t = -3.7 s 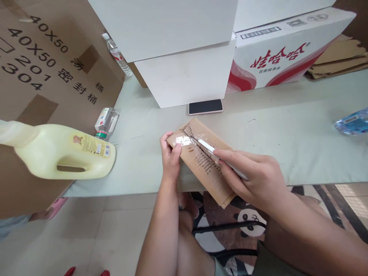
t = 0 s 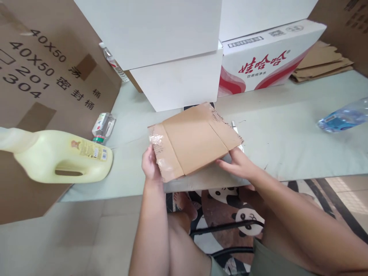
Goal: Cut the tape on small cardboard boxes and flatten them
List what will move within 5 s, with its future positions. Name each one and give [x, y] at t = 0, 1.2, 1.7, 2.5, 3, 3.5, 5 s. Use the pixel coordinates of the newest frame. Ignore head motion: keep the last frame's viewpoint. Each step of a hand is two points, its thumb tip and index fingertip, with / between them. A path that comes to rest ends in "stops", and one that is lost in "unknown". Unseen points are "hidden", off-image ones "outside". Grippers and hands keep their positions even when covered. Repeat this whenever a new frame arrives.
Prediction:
small taped cardboard box: [194, 141] [199, 140] [193, 155] [176, 141] [296, 96] outside hidden
small cardboard box with torn strip: [135, 81] [135, 81] [135, 81] [135, 81] [135, 81] [135, 81] [119, 102]
right hand: [215, 160]/[214, 143] [232, 139]/[226, 142] [235, 143]/[230, 151] [229, 139]/[227, 135] [345, 127]/[347, 134] unknown

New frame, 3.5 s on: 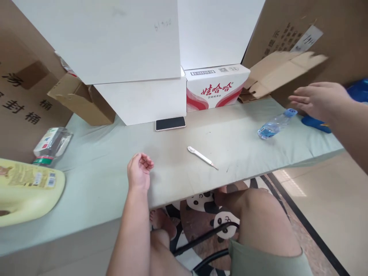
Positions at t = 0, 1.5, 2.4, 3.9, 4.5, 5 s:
small cardboard box with torn strip: [83, 100] [76, 119] [148, 164] [159, 162] stops
left hand: [141, 154]/[143, 157] [78, 189]/[73, 202] [80, 180]/[127, 160] [124, 161]/[131, 154] stops

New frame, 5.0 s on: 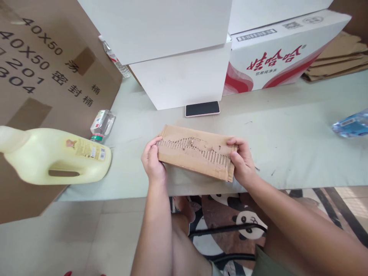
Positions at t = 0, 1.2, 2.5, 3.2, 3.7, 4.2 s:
small cardboard box with torn strip: [196, 153] [196, 152] [186, 146] [190, 146] [183, 140] [196, 126]
left hand: [155, 145]/[161, 140] [154, 145]/[161, 140] [145, 146]/[150, 140] [148, 144]/[155, 139] [139, 145]/[146, 140] [170, 141]/[174, 146]
right hand: [229, 152]/[227, 146] [229, 152]/[227, 145] [206, 219]/[209, 222] [210, 222]/[205, 211] [217, 205]/[216, 212] [230, 170]/[230, 138]

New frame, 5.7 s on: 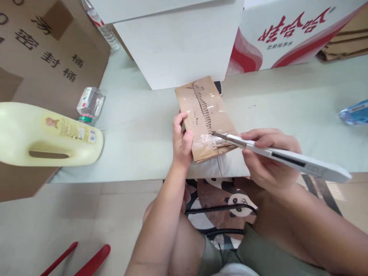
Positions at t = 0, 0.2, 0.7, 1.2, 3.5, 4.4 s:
white utility knife: [282, 156] [269, 157] [296, 172] [235, 126] hidden [230, 120]
small cardboard box with torn strip: [205, 119] [205, 119] [207, 122] [191, 119] [183, 118] hidden
left hand: [190, 131]/[187, 115] [190, 131]/[188, 116] [189, 129]/[187, 114] [164, 128]/[162, 117] [141, 119]/[150, 117] [152, 124]/[160, 123]
right hand: [240, 150]/[249, 149] [233, 153]/[238, 149] [250, 169]/[245, 166] [239, 135]/[228, 125] [250, 124]/[245, 115] unknown

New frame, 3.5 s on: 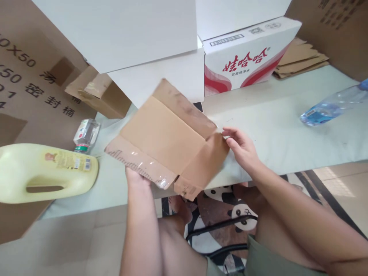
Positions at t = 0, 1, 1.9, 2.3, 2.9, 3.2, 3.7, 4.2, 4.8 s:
small taped cardboard box: [101, 94] [101, 94] [101, 94] [101, 100] [146, 173] [173, 162] [183, 157] [174, 158] [194, 146]
left hand: [134, 145]/[142, 142] [143, 148]/[150, 146] [101, 169]/[109, 168] [87, 175]/[93, 174] [73, 185]/[86, 171] [104, 166]/[133, 151] [146, 149]/[134, 137] [131, 153]/[136, 144] [175, 157]/[179, 167]

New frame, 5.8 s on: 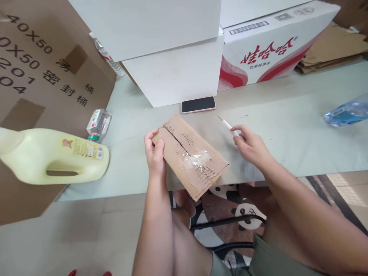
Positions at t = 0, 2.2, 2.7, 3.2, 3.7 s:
small taped cardboard box: [191, 156] [196, 140] [198, 137] [203, 140] [198, 132]
left hand: [161, 138]/[156, 132] [144, 138]/[158, 138] [149, 140]/[162, 138] unknown
right hand: [235, 138]/[229, 134] [219, 163]/[208, 147] [218, 158]/[217, 145] [238, 145]/[236, 153] [238, 133]/[238, 124]

